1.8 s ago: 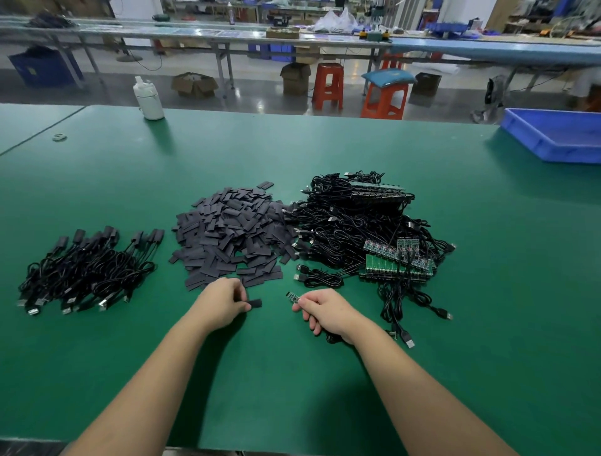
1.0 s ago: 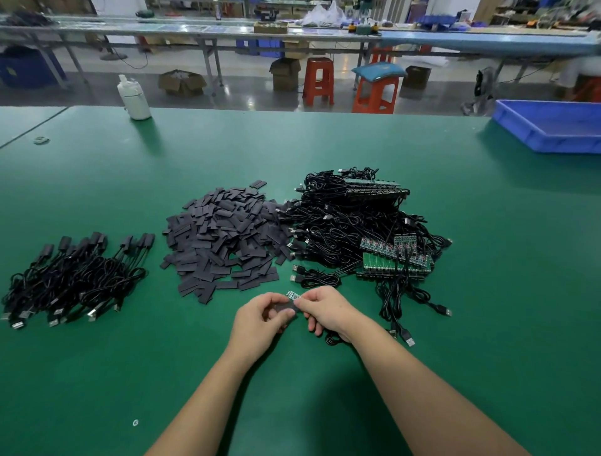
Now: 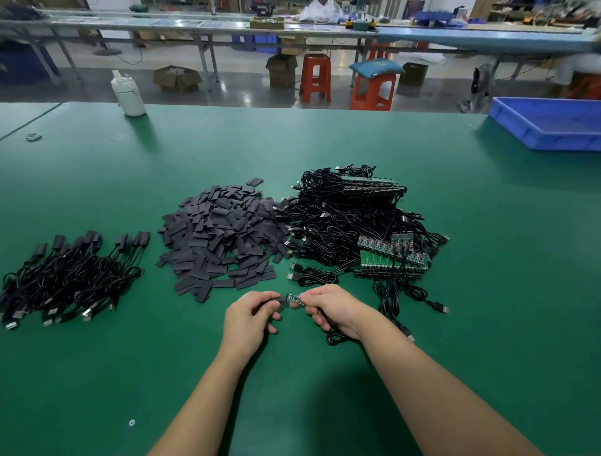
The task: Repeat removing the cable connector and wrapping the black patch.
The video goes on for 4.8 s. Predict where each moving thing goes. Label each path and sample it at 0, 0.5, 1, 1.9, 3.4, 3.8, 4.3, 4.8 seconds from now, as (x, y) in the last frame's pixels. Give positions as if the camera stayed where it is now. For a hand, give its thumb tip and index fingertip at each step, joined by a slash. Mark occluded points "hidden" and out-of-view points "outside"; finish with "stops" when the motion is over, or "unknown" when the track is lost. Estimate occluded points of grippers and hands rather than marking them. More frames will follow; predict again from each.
black sleeve patch: (281, 300) (283, 303) (283, 305) (294, 307) stops
left hand: (274, 305)/(278, 297) (276, 308)/(281, 299) (279, 310)/(282, 296) (294, 303)/(297, 298) (289, 301)/(295, 296) (283, 301)/(288, 294) (286, 302)/(292, 299) (288, 305)/(293, 301)
right hand: (301, 297)/(291, 307) (299, 299)/(292, 312) (298, 300)/(292, 313) (297, 301)/(296, 315) (296, 300)/(291, 315) (295, 300)/(292, 318) stops

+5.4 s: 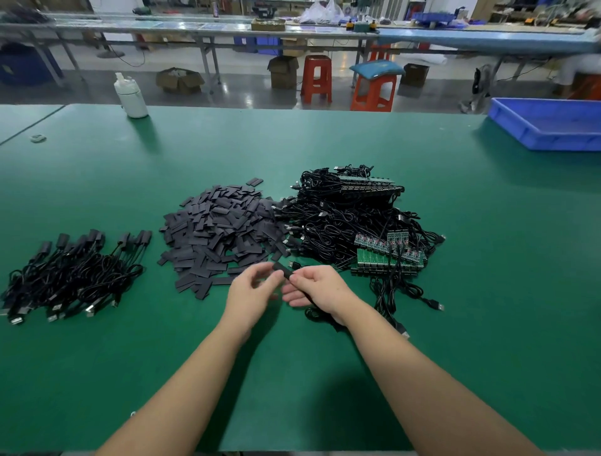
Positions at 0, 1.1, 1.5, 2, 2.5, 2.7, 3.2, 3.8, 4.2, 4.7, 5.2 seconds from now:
black USB cable with circuit board: (317, 313) (122, 280) hidden hidden hidden hidden hidden hidden hidden hidden hidden
black USB cable with circuit board: hidden hidden hidden hidden hidden hidden hidden (370, 297) (366, 298) (304, 247) (336, 310)
black USB cable with circuit board: hidden hidden hidden hidden hidden hidden hidden (391, 283) (387, 284) (403, 265) hidden
black USB cable with circuit board: hidden hidden hidden hidden hidden hidden hidden (400, 288) (397, 289) (394, 277) hidden
left hand: (282, 276)/(277, 267) (128, 235)/(120, 229) (132, 252)/(96, 246) (108, 263)/(92, 257) (105, 262)/(89, 256) (162, 248)/(156, 233) (330, 254)/(334, 245) (371, 248)/(360, 260) (362, 241)/(356, 257) (286, 211)/(285, 222) (328, 270)/(323, 274)
right hand: (290, 279)/(284, 283) (310, 294)/(316, 275) (310, 296)/(317, 277) (311, 294)/(318, 274) (310, 293)/(317, 273) (310, 294)/(316, 277) (398, 229)/(415, 216) (371, 240)/(372, 245) (378, 233)/(383, 250) (415, 216)/(413, 222) (364, 232)/(353, 243)

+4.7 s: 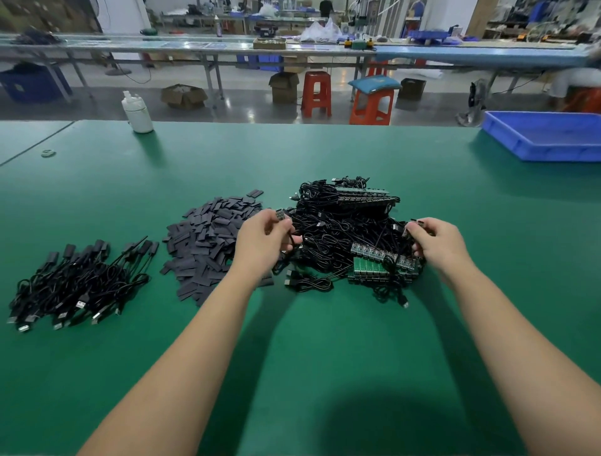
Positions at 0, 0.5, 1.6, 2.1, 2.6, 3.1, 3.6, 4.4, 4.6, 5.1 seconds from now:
black sleeve patch: hidden hidden (212, 290) (268, 312) (273, 310) (279, 308) (287, 310) (288, 309) (289, 309) (272, 311)
black USB cable with circuit board: (302, 256) (333, 316) (338, 342) (342, 343) stops
black USB cable with circuit board: (398, 273) hidden (385, 287) stops
left hand: (285, 221)/(283, 232) (325, 278)/(320, 281) (207, 281)/(206, 286) (270, 316)/(271, 302) (272, 311)/(274, 304) (283, 311)/(285, 303) (291, 312)/(292, 307) (292, 312)/(294, 308) (292, 312)/(294, 307) (268, 308)/(271, 303)
right hand: (409, 225)/(408, 231) (359, 241)/(349, 251) (292, 307)/(289, 311) (294, 309)/(291, 313) (295, 310)/(293, 315) (297, 306)/(295, 306) (295, 310)/(290, 309) stops

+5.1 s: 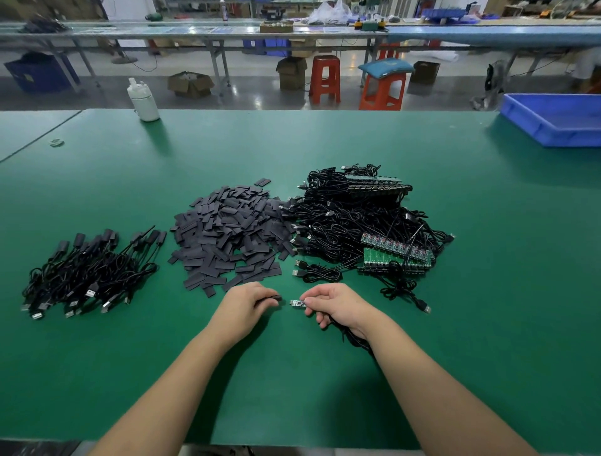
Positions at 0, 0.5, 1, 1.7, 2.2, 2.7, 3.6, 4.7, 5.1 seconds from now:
black sleeve patch: (280, 301) (285, 301) (289, 306) (293, 302) (299, 304) (301, 303) (299, 303) (300, 305) (297, 292)
black USB cable with circuit board: (352, 336) (352, 335) (352, 337) (351, 336) (352, 338) (353, 340) (342, 338) stops
left hand: (276, 298)/(279, 293) (285, 303)/(288, 295) (290, 307)/(293, 298) (295, 302)/(296, 293) (300, 305)/(304, 298) (297, 303)/(302, 298) (295, 304)/(299, 298) (287, 309)/(299, 303) (292, 297)/(294, 269)
right hand: (306, 303)/(301, 301) (308, 302)/(302, 301) (306, 304)/(301, 303) (308, 303)/(304, 302) (306, 305)/(305, 303) (308, 303)/(300, 308) (307, 304)/(301, 311) (306, 307)/(302, 318) (307, 298)/(300, 302)

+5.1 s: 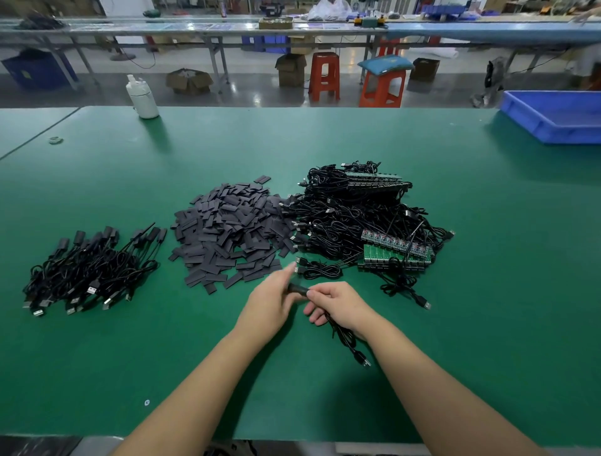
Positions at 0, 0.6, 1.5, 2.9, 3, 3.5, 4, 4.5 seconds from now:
black sleeve patch: (298, 289) (290, 277) (299, 271) (151, 225) (143, 223) hidden hidden hidden
black USB cable with circuit board: (343, 332) (320, 324) (327, 330) (146, 289) (145, 265) hidden hidden hidden
black USB cable with circuit board: (397, 275) (397, 275) (397, 275) (397, 275) (397, 275) (397, 275) (399, 275) (374, 282)
left hand: (293, 293)/(295, 265) (284, 274)/(285, 263) (303, 279)/(305, 262) (153, 258)/(154, 253) (135, 245)/(135, 244) (177, 237)/(172, 223) (339, 278)/(346, 267) (373, 250)/(372, 240)
right hand: (308, 294)/(301, 298) (296, 287)/(286, 287) (300, 290)/(289, 288) (330, 292)/(330, 286) (330, 292)/(331, 286) (326, 291)/(329, 287) (417, 215)/(432, 226) (382, 237)/(379, 235)

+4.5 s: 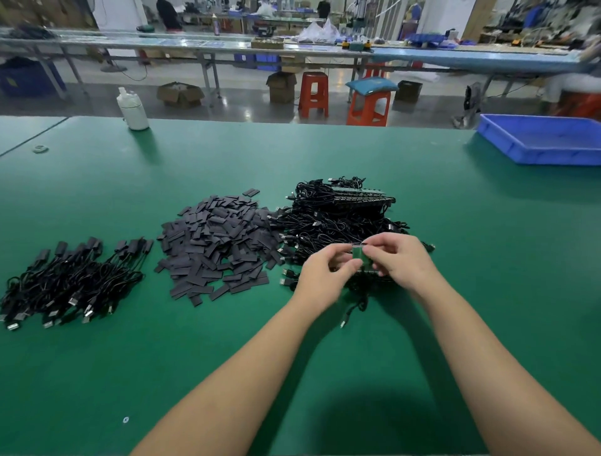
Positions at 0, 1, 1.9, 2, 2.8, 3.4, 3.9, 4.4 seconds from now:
black USB cable with circuit board: (359, 293) (322, 265) (319, 293) (325, 294) (318, 346) (321, 349) (324, 354) (325, 355)
black USB cable with circuit board: (376, 284) (411, 289) hidden hidden (376, 310) stops
black sleeve patch: hidden hidden hidden hidden hidden (194, 283) (254, 287) (257, 308)
left hand: (357, 262)/(356, 252) (309, 219)/(311, 222) (316, 255)/(314, 261) (319, 252)/(315, 261) (273, 298)/(275, 294) (194, 283)/(197, 277) (252, 291)/(261, 284) (258, 307)/(259, 300)
right hand: (365, 250)/(363, 247) (393, 217)/(389, 222) (345, 242)/(341, 232) (321, 245)/(307, 250) (283, 302)/(280, 302) (286, 311)/(282, 299) (285, 314)/(280, 305) (290, 313)/(285, 304)

